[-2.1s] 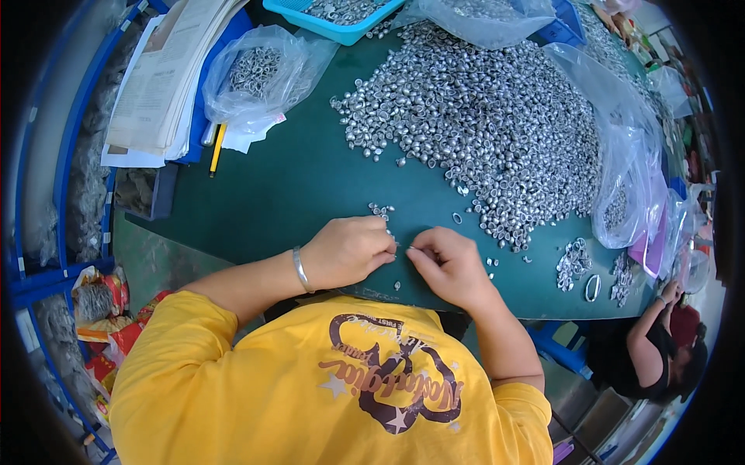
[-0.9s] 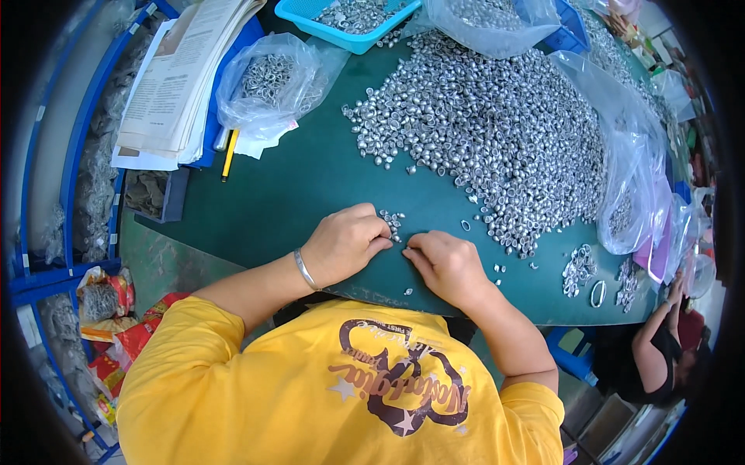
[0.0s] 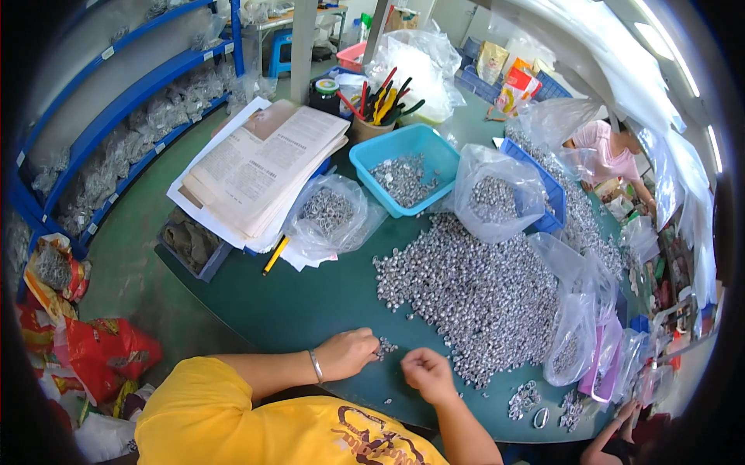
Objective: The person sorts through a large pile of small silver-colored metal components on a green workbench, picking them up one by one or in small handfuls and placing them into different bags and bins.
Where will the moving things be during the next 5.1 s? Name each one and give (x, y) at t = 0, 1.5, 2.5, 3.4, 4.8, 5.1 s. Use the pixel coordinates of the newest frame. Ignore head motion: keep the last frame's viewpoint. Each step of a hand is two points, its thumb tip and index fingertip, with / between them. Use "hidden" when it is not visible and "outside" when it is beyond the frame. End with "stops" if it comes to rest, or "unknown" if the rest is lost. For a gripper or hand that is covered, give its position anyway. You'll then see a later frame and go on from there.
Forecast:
left hand: (375, 358)/(372, 352) (379, 350)/(378, 345) (378, 350)/(379, 343) (360, 331)/(361, 327) (378, 329)/(376, 331) (404, 335)/(406, 335)
right hand: (404, 366)/(402, 364) (398, 352)/(400, 348) (392, 346)/(392, 345) (370, 350)/(378, 346) (392, 337)/(392, 338) (433, 338)/(429, 343)

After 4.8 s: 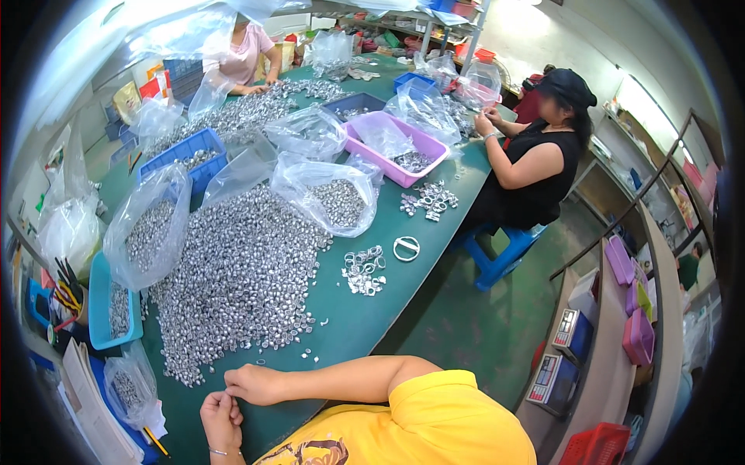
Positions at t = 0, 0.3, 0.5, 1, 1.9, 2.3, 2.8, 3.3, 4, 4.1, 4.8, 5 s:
handful of small silver metal caps: hidden (261, 367) (260, 358) (287, 361) hidden hidden hidden hidden hidden hidden hidden hidden
small silver oval ring: (261, 362) (261, 362) (261, 362) (261, 362) (261, 362) (261, 362) (253, 377) (245, 392) (241, 385) (241, 386) (233, 387) (230, 387)
left hand: (226, 394)/(226, 396) (222, 384)/(225, 381) (204, 377)/(214, 368) (236, 372)/(232, 359) (253, 352)/(255, 333) (243, 386)/(246, 379) (248, 394)/(244, 387) (245, 397)/(239, 389) (233, 387)/(236, 380) (237, 390)/(237, 383) (231, 381)/(228, 378) (218, 385)/(219, 374)
right hand: (228, 391)/(233, 387) (241, 353)/(244, 360) (254, 334)/(244, 341) (275, 328)/(279, 348) (290, 355)/(274, 321) (276, 375)/(258, 355) (255, 374)/(253, 375) (257, 372)/(250, 373) (246, 365)/(235, 361) (245, 360)/(237, 359) (256, 334)/(243, 330) (240, 340)/(231, 337)

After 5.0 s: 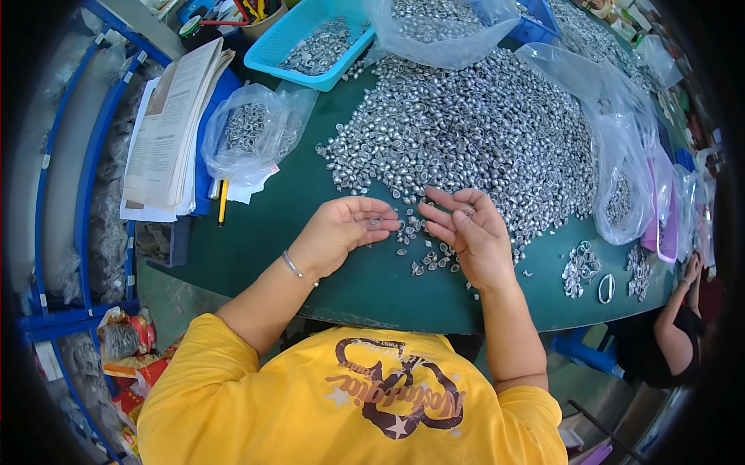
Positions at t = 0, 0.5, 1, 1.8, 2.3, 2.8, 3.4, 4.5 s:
left hand: (376, 219)/(387, 208) (375, 225)/(387, 215) (375, 219)/(375, 212) (373, 227)/(379, 224) (371, 224)/(375, 214) (413, 229)/(417, 230) (254, 108)/(262, 108) (255, 141)/(255, 129)
right hand: (455, 209)/(448, 196) (457, 221)/(450, 191) (450, 219)/(439, 226) (507, 251)/(505, 247) (472, 238)/(470, 231) (463, 245)/(456, 238) (505, 264)/(502, 254) (423, 233)/(416, 228)

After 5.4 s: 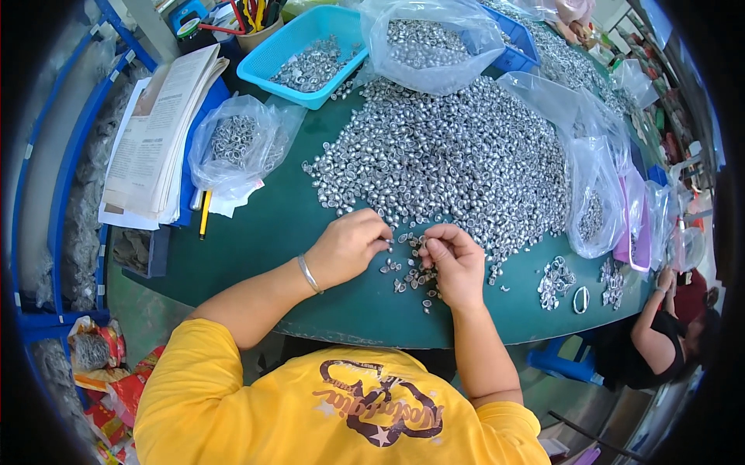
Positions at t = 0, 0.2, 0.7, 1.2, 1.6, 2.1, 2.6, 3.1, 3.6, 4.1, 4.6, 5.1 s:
handful of small silver metal caps: hidden hidden hidden hidden hidden hidden hidden (353, 245) hidden hidden hidden (375, 248)
handful of small silver metal caps: hidden hidden hidden hidden hidden hidden (426, 218) (461, 269) (463, 279) (464, 289) (466, 298) (483, 291)
left hand: (382, 245)/(388, 235) (388, 243)/(394, 235) (365, 217)/(368, 211) (385, 220)/(385, 214) (377, 211)/(377, 203) (355, 180)/(356, 183) (359, 265)/(361, 250) (375, 234)/(378, 234) (387, 280)/(390, 275) (386, 271)/(389, 263) (405, 277)/(409, 268) (400, 255)/(398, 254)
right hand: (427, 242)/(424, 235) (426, 246)/(429, 223) (448, 244)/(446, 227) (408, 221)/(408, 221) (396, 220)/(402, 214) (402, 213)/(397, 210) (423, 209)/(417, 208) (460, 260)/(463, 259) (427, 286)/(427, 279) (456, 276)/(448, 274) (442, 293)/(443, 289) (456, 285)/(458, 282)

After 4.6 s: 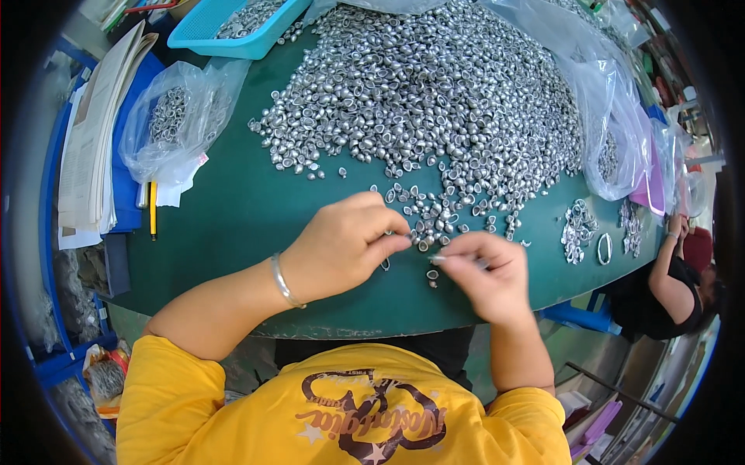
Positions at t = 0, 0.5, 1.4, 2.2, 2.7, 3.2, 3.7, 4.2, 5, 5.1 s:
handful of small silver metal caps: hidden (351, 211) (401, 239) (375, 215) (386, 201) (415, 208) (363, 222) (382, 210) (406, 194) (408, 192)
handful of small silver metal caps: (481, 263) (503, 251) hidden hidden hidden (502, 250) (499, 239) (496, 228) (536, 231) hidden
left hand: (397, 244)/(401, 232) (386, 216)/(384, 215) (426, 261)/(424, 258) (402, 192)/(399, 197) (416, 219)/(412, 214) (426, 214)/(427, 207) (399, 192)/(402, 193) (428, 203)/(425, 199) (427, 209)/(426, 201) (428, 201)/(426, 203)
right hand: (449, 259)/(450, 253) (467, 246)/(469, 242) (447, 239)/(449, 236) (519, 221)/(517, 216) (459, 242)/(465, 236) (469, 241)/(470, 235) (499, 226)/(489, 232) (468, 218)/(469, 216) (528, 205)/(518, 200) (494, 203)/(489, 204)

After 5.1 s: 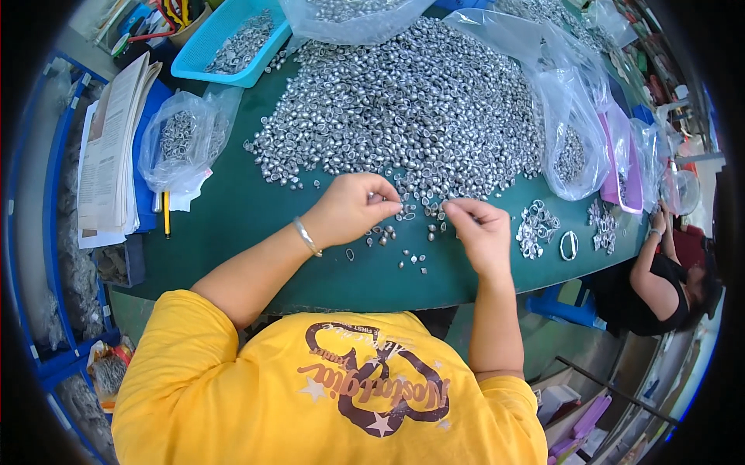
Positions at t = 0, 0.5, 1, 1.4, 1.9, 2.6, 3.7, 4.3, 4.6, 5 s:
handful of small silver metal caps: (374, 198) (369, 205) (365, 213) (360, 220) (412, 198) (405, 183) (406, 195) (416, 191) (422, 189) hidden
handful of small silver metal caps: hidden hidden hidden hidden hidden (483, 249) hidden hidden (490, 261) (473, 237)
left hand: (390, 205)/(388, 206) (377, 235)/(377, 227) (393, 239)/(391, 227) (398, 211)/(398, 210) (427, 208)/(427, 207) (426, 195)/(427, 194) (422, 203)/(425, 195) (429, 206)/(432, 204) (444, 205)/(443, 207) (440, 228)/(437, 224)
right hand: (449, 206)/(446, 207) (431, 205)/(432, 201) (436, 240)/(439, 233) (440, 232)/(442, 226) (450, 230)/(454, 225) (477, 227)/(469, 228) (444, 211)/(445, 210) (487, 230)/(480, 233) (466, 247)/(465, 250) (455, 226)/(457, 221)

